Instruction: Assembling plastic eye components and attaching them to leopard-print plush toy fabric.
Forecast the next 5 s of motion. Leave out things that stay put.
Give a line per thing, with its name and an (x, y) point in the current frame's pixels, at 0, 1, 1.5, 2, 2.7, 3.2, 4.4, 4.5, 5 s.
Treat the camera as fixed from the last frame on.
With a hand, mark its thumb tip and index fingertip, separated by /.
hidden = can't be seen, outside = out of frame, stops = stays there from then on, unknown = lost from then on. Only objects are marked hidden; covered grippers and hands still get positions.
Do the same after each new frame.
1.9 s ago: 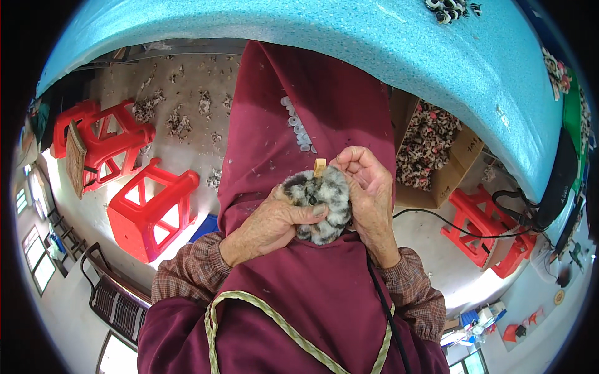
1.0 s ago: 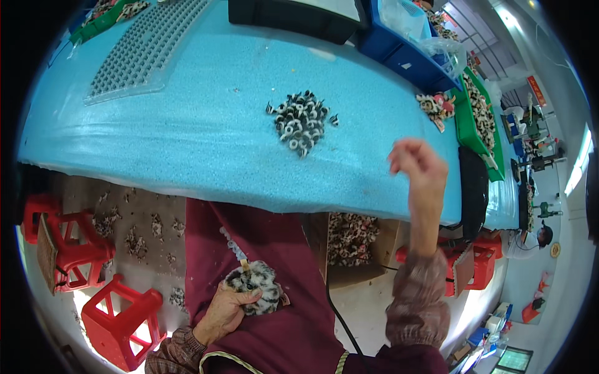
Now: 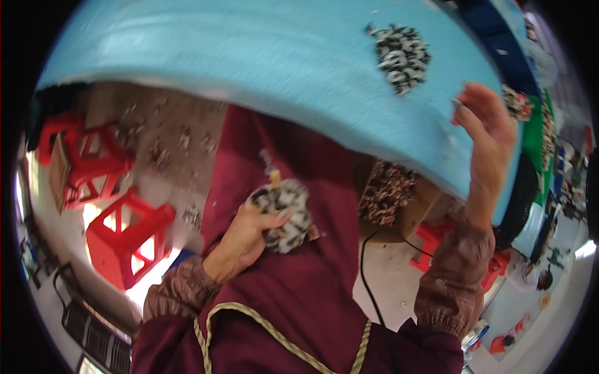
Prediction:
leopard-print plush piece with tan loop: (283, 215) (286, 219) (284, 225) (292, 229) (282, 247) (279, 266) (263, 271) (266, 272) (268, 272)
black and white plastic eye: (456, 103) (309, 227) (303, 234) hidden hidden hidden hidden hidden hidden
left hand: (285, 214)/(287, 192) (297, 229)/(295, 202) (304, 241)/(298, 213) (306, 247)/(298, 223) (292, 249)/(290, 232) (281, 278)/(276, 262) (255, 264)/(264, 258) (257, 267)/(271, 260) (259, 269)/(273, 262)
right hand: (455, 111)/(457, 89) (312, 229)/(315, 201) (308, 232)/(307, 220) (309, 236)/(311, 218) (302, 241)/(306, 237) (293, 272)/(301, 271) (307, 203)/(299, 199) (277, 210)/(273, 206) (338, 168)/(342, 155)

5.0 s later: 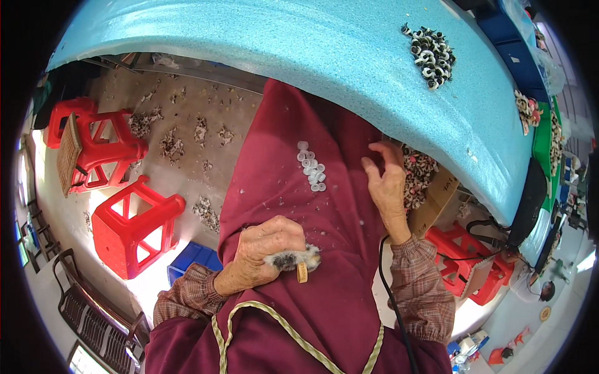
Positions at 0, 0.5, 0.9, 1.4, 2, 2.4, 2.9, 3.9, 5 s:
leopard-print plush piece with tan loop: (295, 259) (309, 258) (315, 255) (310, 249) (309, 254) (307, 246) (305, 237) (298, 222) (294, 216)
translucent plastic washer: hidden hidden (334, 166) (334, 175) (318, 228) (317, 222) hidden hidden hidden
left hand: (284, 255)/(302, 247) (297, 256)/(319, 245) (312, 254)/(325, 242) (307, 261)/(314, 251) (303, 259)/(316, 246) (315, 245)/(318, 228) (307, 233)/(314, 212) (303, 219)/(302, 200) (299, 209)/(296, 196)
right hand: (367, 161)/(372, 148) (391, 156)/(393, 149) (339, 166)/(334, 159) (338, 180)/(337, 164) (323, 225)/(316, 213) (325, 226)/(321, 214) (324, 221)/(330, 202) (305, 238)/(314, 206) (300, 207)/(302, 200)

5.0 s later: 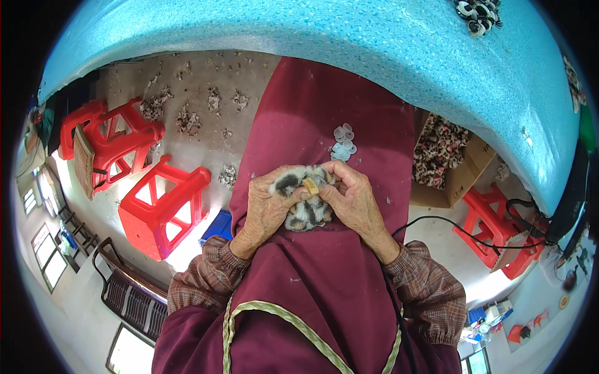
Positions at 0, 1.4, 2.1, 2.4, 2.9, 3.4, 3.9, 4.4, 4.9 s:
leopard-print plush piece with tan loop: (305, 196) (306, 194) (317, 205) (316, 210) (321, 220) (311, 217) (317, 218) stops
black and white plastic eye: hidden hidden (330, 196) (329, 198) (329, 201) (329, 205) (333, 203) (336, 208) hidden
left hand: (310, 189)/(307, 172) (302, 186)/(303, 169) (303, 201)/(320, 183) (287, 206)/(317, 187) (288, 222)/(314, 200) (294, 197)/(311, 189) (301, 205)/(322, 194) (304, 193)/(326, 199) (305, 193)/(320, 199)
right hand: (311, 186)/(315, 175) (306, 192)/(312, 179) (333, 187)/(325, 177) (330, 188)/(324, 180) (328, 194)/(322, 187) (331, 181)/(320, 174) (336, 180)/(329, 175) (336, 179)/(326, 175) (322, 183)/(318, 181)

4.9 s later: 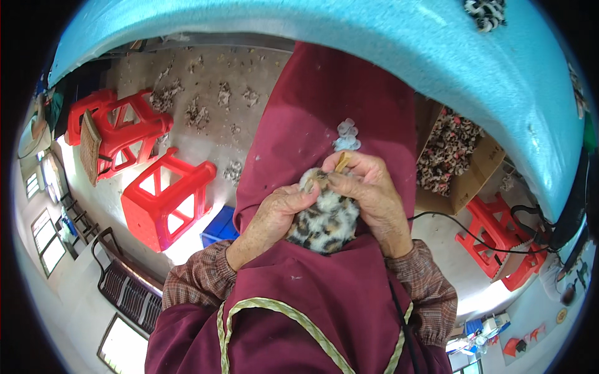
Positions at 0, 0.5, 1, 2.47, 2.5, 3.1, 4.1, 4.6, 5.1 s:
leopard-print plush piece with tan loop: (324, 213) (307, 184) (302, 178) (322, 185) (322, 186) (331, 178) (307, 243) (325, 245) (324, 240)
black and white plastic eye: hidden (462, 39) (461, 29) (336, 194) (336, 194) hidden hidden hidden hidden
translucent plastic washer: hidden hidden hidden hidden hidden hidden hidden (346, 124) (321, 164)
left hand: (310, 186)/(325, 194) (291, 155)/(311, 154) (291, 151)/(307, 150) (317, 166)/(333, 165) (319, 167)/(333, 167) (336, 209)/(330, 180) (288, 234)/(298, 227) (296, 248)/(308, 243) (297, 251)/(306, 245)
right hand: (328, 175)/(323, 174) (504, 90)/(501, 86) (454, 46)/(467, 30) (340, 194)/(340, 185) (341, 194)/(340, 185) (339, 193)/(341, 189) (329, 266)/(328, 255) (351, 120)/(342, 114) (321, 160)/(315, 157)

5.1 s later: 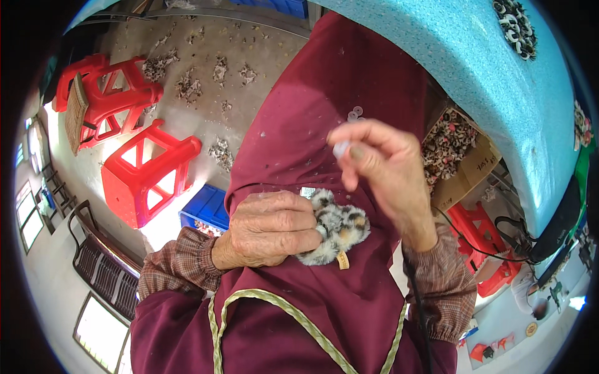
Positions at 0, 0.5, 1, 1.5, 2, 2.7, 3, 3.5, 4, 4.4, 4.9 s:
leopard-print plush piece with tan loop: (333, 230) (321, 242) (316, 233) (316, 225) (308, 221) (311, 225) (311, 214) (313, 189) (552, 214) hidden hidden
translucent plastic washer: (341, 149) (308, 207) (308, 208) hidden hidden hidden hidden hidden hidden hidden hidden
left hand: (302, 240)/(314, 234) (298, 237)/(312, 233) (291, 228)/(306, 219) (299, 210)/(315, 187) (295, 217)/(308, 194) (314, 220)/(311, 198) (307, 210)/(311, 191) (312, 175)/(328, 169) (340, 142)/(348, 142) (331, 144)/(327, 144) (304, 126)/(299, 131)
right hand: (342, 144)/(334, 140) (311, 202)/(306, 209) (316, 203)/(306, 203) (320, 203)/(319, 201) (310, 234)/(320, 210) (312, 227)/(324, 211) (328, 205)/(332, 195) (333, 176)/(326, 160) (564, 230)/(567, 222) (578, 174)/(577, 168) (565, 126)/(571, 119)

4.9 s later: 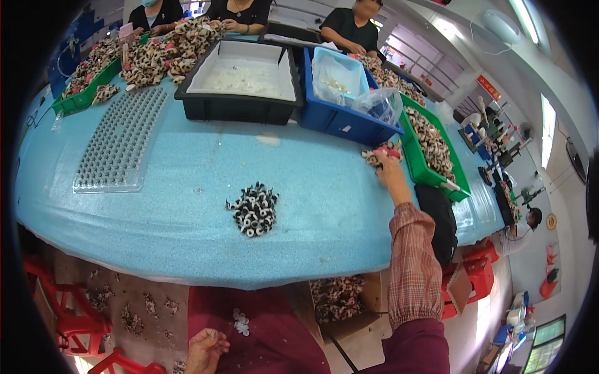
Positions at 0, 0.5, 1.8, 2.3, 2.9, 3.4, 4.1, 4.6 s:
leopard-print plush piece with pink patch: (377, 158) (378, 181) (234, 331) (235, 345) (236, 344) (245, 354) (251, 357) (249, 349)
left hand: (212, 334)/(212, 337) (243, 333)/(242, 330) (234, 341)/(234, 335) (221, 337)/(224, 330) (243, 357)/(225, 330) (255, 369)/(238, 347) (248, 365)/(230, 356) (254, 358)/(236, 342)
right hand: (378, 165)/(377, 155) (386, 184)/(384, 180) (247, 331)/(246, 325) (240, 338)/(235, 322) (244, 349)/(241, 335) (250, 362)/(248, 350) (249, 363)/(250, 351) (245, 344)/(241, 336)

